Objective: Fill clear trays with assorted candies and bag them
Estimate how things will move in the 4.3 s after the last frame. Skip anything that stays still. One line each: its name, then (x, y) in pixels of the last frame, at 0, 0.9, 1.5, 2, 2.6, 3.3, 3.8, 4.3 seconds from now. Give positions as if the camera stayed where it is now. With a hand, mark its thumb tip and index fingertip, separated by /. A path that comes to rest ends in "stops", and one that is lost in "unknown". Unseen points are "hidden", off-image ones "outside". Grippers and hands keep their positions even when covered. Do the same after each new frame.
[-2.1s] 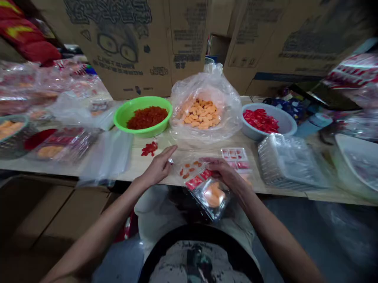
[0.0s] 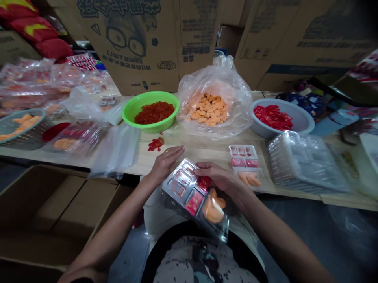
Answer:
clear tray filled with candies: (197, 200) (202, 170) (197, 172) (190, 161) (184, 152) (180, 148) stops
clear plastic bag: (182, 167) (200, 162) (195, 164) (190, 158) (185, 152) stops
left hand: (178, 160)/(186, 151) (187, 173)/(199, 159) (200, 199)/(196, 168) (193, 181)/(187, 168) (179, 171)/(178, 163) (232, 187)/(238, 181) (127, 166)/(133, 160) (119, 161)/(121, 164)
right hand: (193, 174)/(194, 176) (205, 153)/(204, 147) (194, 164)/(190, 159) (185, 158)/(184, 152) (184, 173)/(179, 170) (252, 165)/(253, 163) unknown

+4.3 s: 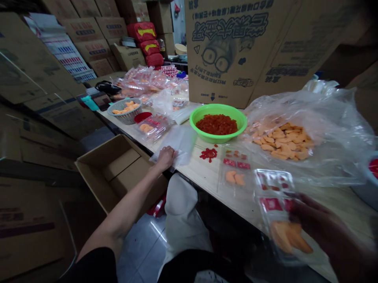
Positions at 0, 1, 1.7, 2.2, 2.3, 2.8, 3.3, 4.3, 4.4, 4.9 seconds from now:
clear tray filled with candies: hidden outside outside (275, 261) (261, 251) (271, 223) (277, 214) (269, 207) (270, 206) (298, 224)
clear plastic bag: (177, 144) (265, 190) (276, 146) (260, 166) (260, 171) (254, 174) (251, 170) (255, 176) (257, 178) (298, 203)
left hand: (174, 153)/(174, 156) (289, 227)/(289, 229) (280, 172)/(288, 165) (256, 159)/(259, 152) (257, 162)/(261, 159) (252, 174)/(258, 174) (244, 175)/(252, 173) (255, 176)/(240, 163) (255, 177)/(238, 164) (296, 196)/(289, 195)

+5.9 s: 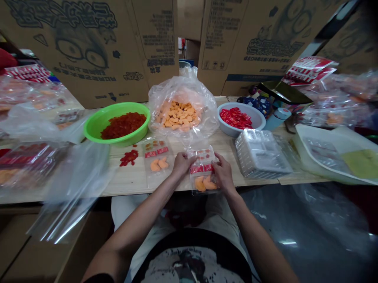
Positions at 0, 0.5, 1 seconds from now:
clear tray filled with candies: (203, 171) (201, 166) (199, 157)
clear plastic bag: (201, 164) (201, 163) (199, 157)
left hand: (200, 157)/(191, 154) (202, 190)/(207, 183) (194, 180)/(194, 171)
right hand: (212, 163)/(213, 154) (209, 161)/(205, 156) (202, 183)/(193, 180)

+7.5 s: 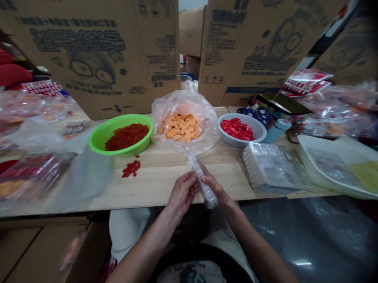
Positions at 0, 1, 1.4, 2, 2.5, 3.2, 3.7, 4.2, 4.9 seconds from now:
small stack of clear trays: (201, 179) (194, 183) (193, 183) (191, 183) (268, 158) hidden hidden hidden hidden
clear compartment tray: hidden (169, 176) (169, 176) (169, 176) (169, 176) (169, 176) (169, 176) (200, 179) (203, 176)
clear compartment tray: hidden hidden hidden hidden (153, 166) (182, 157) (146, 180) (162, 183) (168, 175)
left hand: (200, 175)/(198, 177) (189, 176)/(189, 177) (186, 176)/(187, 176) (189, 177)/(188, 180) (140, 163)/(136, 168) (165, 160)/(165, 162) (136, 172)/(136, 175) (166, 192)/(166, 180) (177, 138)/(180, 136)

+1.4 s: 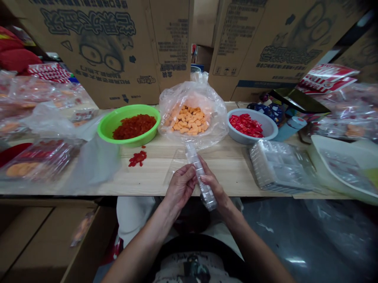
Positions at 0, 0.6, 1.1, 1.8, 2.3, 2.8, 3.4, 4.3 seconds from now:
small stack of clear trays: (201, 175) (199, 175) (281, 155) hidden hidden hidden hidden hidden
clear compartment tray: (177, 166) (177, 166) (177, 166) (177, 166) (177, 166) (206, 172) (210, 169) (210, 169)
clear compartment tray: hidden hidden (160, 156) (193, 148) (153, 169) (168, 173) (175, 166) (175, 166)
left hand: (195, 168)/(195, 168) (198, 168)/(196, 172) (148, 152)/(144, 157) (176, 150)/(175, 152) (143, 161)/(143, 164) (172, 183)/(172, 171) (184, 131)/(187, 128) (171, 181)/(167, 184)
right hand: (202, 176)/(195, 154) (198, 175)/(193, 155) (275, 158)/(286, 136) (207, 157)/(217, 125) (253, 154)/(257, 138) (201, 186)/(195, 172) (192, 130)/(193, 127) (187, 181)/(184, 177)

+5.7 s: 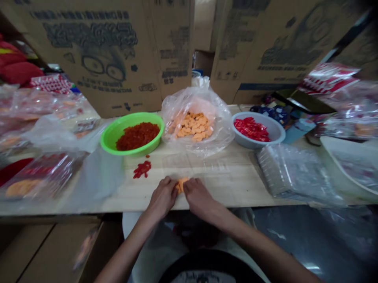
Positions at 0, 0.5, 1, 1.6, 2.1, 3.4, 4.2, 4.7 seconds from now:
orange candy pieces: hidden hidden (225, 137) (245, 174) (236, 185) (220, 187) (220, 187) hidden
orange candy pieces: hidden hidden hidden (227, 180) (226, 191) (209, 186) (209, 186) hidden
handful of red gummy candies: hidden hidden hidden hidden hidden hidden (122, 140) (135, 170)
left hand: (176, 188)/(180, 186) (189, 133)/(190, 130) (192, 133)/(192, 132) (217, 178)/(225, 178) (215, 199)/(224, 196) (150, 144)/(151, 137) (126, 131)/(125, 133) (134, 169)/(135, 169)
right hand: (191, 197)/(184, 193) (210, 135)/(206, 130) (225, 136)/(226, 137) (246, 175)/(247, 174) (239, 189)/(238, 186) unknown

